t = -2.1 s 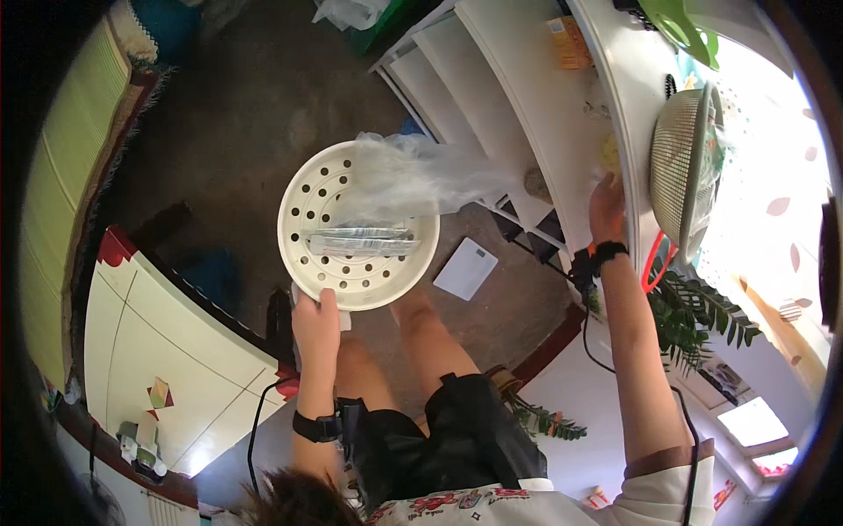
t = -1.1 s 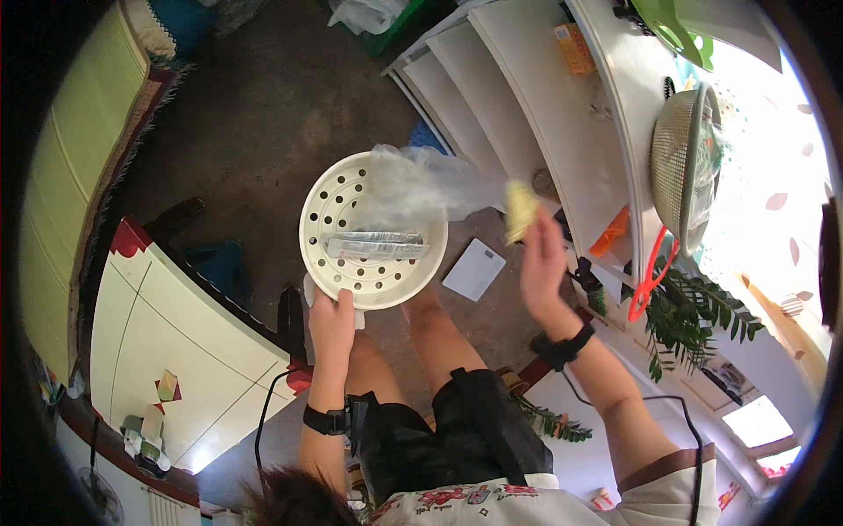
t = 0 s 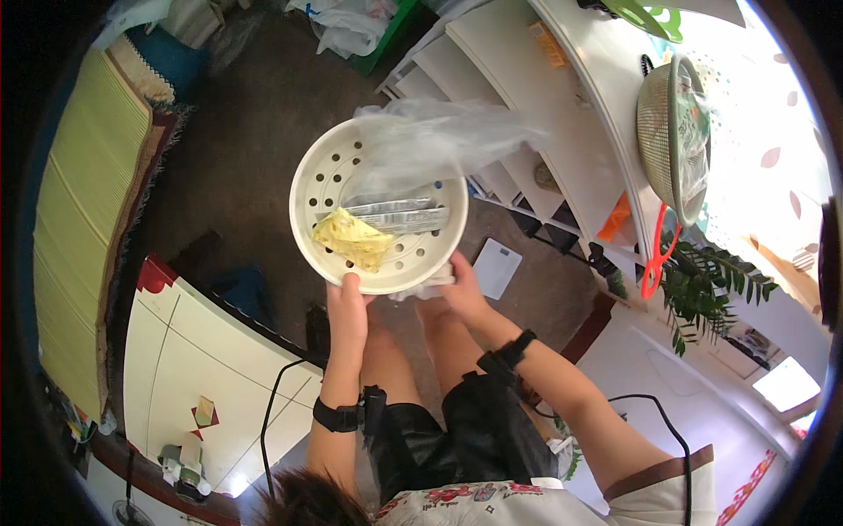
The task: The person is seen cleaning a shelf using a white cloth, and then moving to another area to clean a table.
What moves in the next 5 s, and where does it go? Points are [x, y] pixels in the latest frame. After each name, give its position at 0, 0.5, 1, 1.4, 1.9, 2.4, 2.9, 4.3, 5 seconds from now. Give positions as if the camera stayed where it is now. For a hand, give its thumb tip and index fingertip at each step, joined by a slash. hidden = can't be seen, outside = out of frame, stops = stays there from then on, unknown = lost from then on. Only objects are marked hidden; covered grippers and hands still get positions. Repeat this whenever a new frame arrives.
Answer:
white perforated steamer tray: [378, 205] [322, 229] [317, 220] [344, 242] [325, 241] [338, 237] [344, 238] [328, 227] [309, 225]
yellow packet: [352, 239] [297, 261] [297, 254] [327, 274] [309, 274] [317, 270] [321, 270] [315, 262] [295, 260]
white cloth: [424, 285] [587, 226] [593, 219] [587, 216] [622, 158] [581, 122] [426, 134] [500, 58] [519, 60]
left hand: [352, 273]/[348, 255] [300, 292]/[296, 272] [304, 283]/[293, 271] [324, 299]/[315, 291] [313, 300]/[300, 291] [317, 298]/[304, 286] [317, 299]/[304, 287] [320, 294]/[308, 284] [301, 294]/[288, 282]
right hand: [430, 279]/[432, 256] [612, 255]/[619, 252] [596, 236]/[622, 238] [588, 202]/[617, 197] [617, 142]/[629, 139] [574, 142]/[575, 114] [460, 156]/[437, 132] [497, 48]/[497, 20] [524, 59]/[545, 35]

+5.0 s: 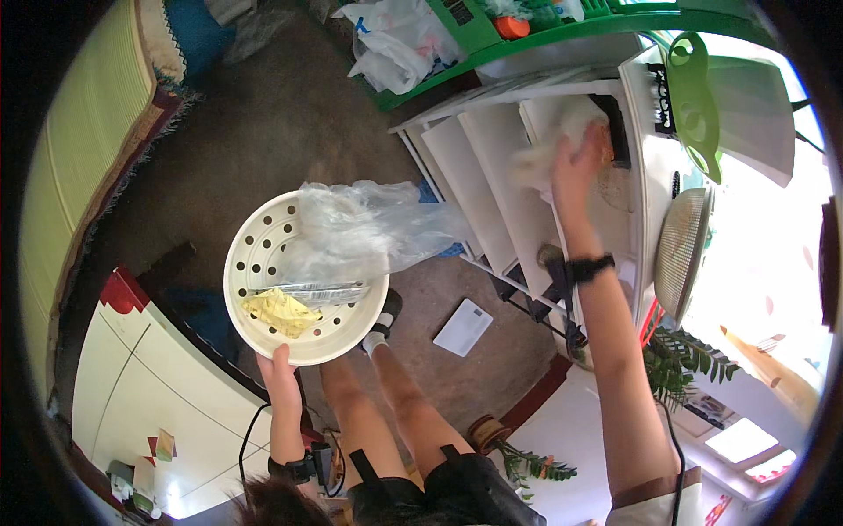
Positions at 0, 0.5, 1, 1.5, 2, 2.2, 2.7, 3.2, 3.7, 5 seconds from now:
white perforated steamer tray: [307, 277] [351, 287] [398, 297] [574, 302] [592, 282] [601, 270] [601, 270] [601, 270] hidden hidden
yellow packet: [282, 312] [317, 318] [356, 325] [546, 307] [579, 273] [589, 255] [589, 255] hidden hidden hidden
white cloth: [558, 138] [536, 138] [559, 229] [544, 341] [508, 399] [515, 394] [531, 379] [365, 513] outside outside
right hand: [564, 139]/[592, 120] [543, 123]/[559, 100] [545, 254]/[557, 229] [541, 354]/[551, 334] [513, 403]/[517, 386] [520, 398]/[525, 382] [542, 377]/[552, 357] [368, 519]/[353, 514] outside outside

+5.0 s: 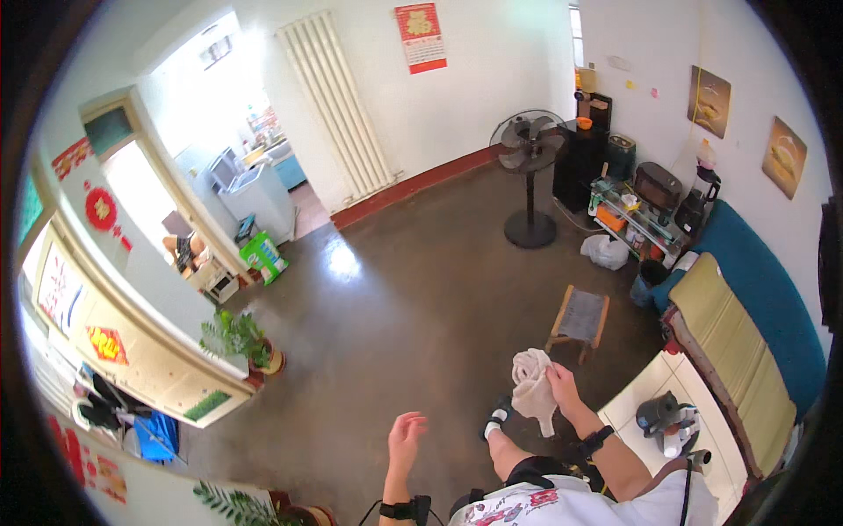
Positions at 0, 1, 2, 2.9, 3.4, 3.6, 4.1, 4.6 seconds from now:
white cloth: [532, 385] [516, 201] [631, 219] [631, 211] [638, 193] [633, 190] [577, 210] [527, 276]
left hand: [414, 422]/[416, 415] [501, 211]/[508, 204] [601, 107]/[594, 98] [619, 75]/[613, 64] [656, 148]/[668, 148] [631, 194]/[648, 202] [581, 228]/[584, 236] [538, 281]/[546, 294]
right hand: [545, 369]/[540, 366] [525, 207]/[525, 208] [647, 224]/[648, 229] [644, 208]/[645, 213] [638, 195]/[639, 199] [626, 188]/[630, 191] [564, 190]/[568, 194] [495, 263]/[495, 271]

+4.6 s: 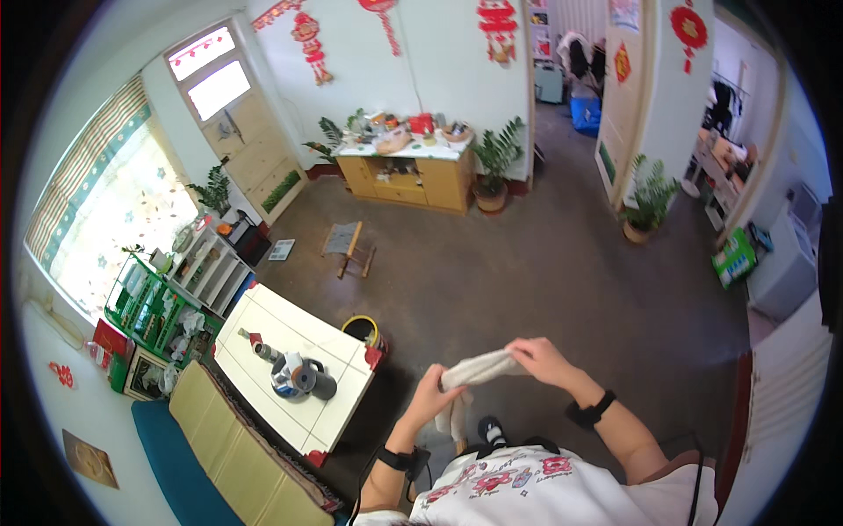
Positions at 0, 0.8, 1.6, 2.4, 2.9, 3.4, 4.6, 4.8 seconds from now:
white cloth: [474, 373] [473, 217] [419, 169] [385, 145] [424, 157] stops
clear plastic bag of flatbread: [393, 141] [393, 141] [393, 141] [393, 141] [392, 142] [392, 145] [378, 98] [377, 100]
left hand: [465, 388]/[449, 380] [457, 211]/[455, 206] [408, 155]/[411, 146] [386, 136]/[387, 130] [394, 157]/[395, 158] [388, 165]/[388, 165] [376, 106]/[378, 104] [374, 107]/[376, 106]
right hand: [512, 355]/[509, 354] [514, 234]/[504, 222] [431, 172]/[426, 167] [394, 148]/[389, 146] [423, 159]/[430, 153] [398, 156]/[403, 151] [376, 115]/[377, 113] [375, 115]/[374, 115]

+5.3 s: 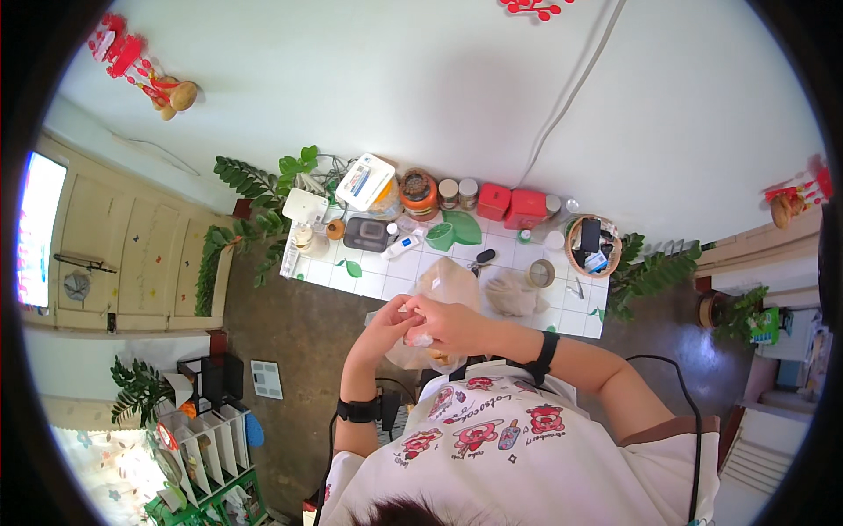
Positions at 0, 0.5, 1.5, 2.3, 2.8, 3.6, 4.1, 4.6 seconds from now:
clear plastic bag of flatbread: [439, 309] [463, 320] [433, 352] [321, 437] [249, 460] [203, 416] [225, 459] [179, 468]
left hand: [418, 314]/[420, 307] [409, 296]/[400, 290] [398, 352]/[411, 367] [298, 436]/[305, 433] [228, 463]/[226, 459] [200, 454]/[201, 457] [200, 472]/[201, 474] [212, 506]/[208, 509]
right hand: [417, 343]/[415, 338] [425, 322]/[416, 315] [412, 363]/[384, 348] [302, 434]/[297, 433] [200, 452]/[203, 453] [175, 386]/[178, 383] [226, 447]/[226, 446] [165, 465]/[163, 462]

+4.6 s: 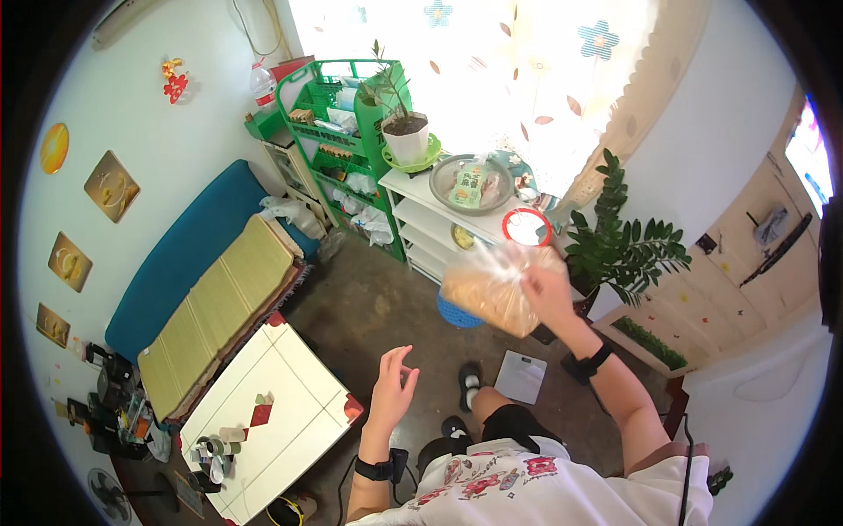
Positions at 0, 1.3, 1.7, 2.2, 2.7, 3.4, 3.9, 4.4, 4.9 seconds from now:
clear plastic bag of flatbread: [498, 291] [478, 203] [481, 202] [478, 204] [477, 197] [474, 194] [441, 209] stops
gray-green mesh colander with packets: [472, 184] [472, 184] [472, 184] [472, 184] [472, 184] [469, 201] [442, 211] stops
left hand: [417, 373]/[411, 350] [457, 189]/[459, 186] [445, 170]/[444, 171] [436, 170]/[446, 168] [428, 192]/[418, 181] [441, 222]/[445, 221] [403, 224]/[405, 231] [400, 235]/[402, 241] [403, 235]/[407, 241]
right hand: [524, 282]/[531, 282] [508, 192]/[507, 191] [538, 206]/[531, 208] [522, 238]/[520, 241] [505, 324]/[504, 325] [503, 297]/[502, 298] [513, 261]/[515, 262] [517, 223]/[521, 206] [526, 224]/[522, 212]

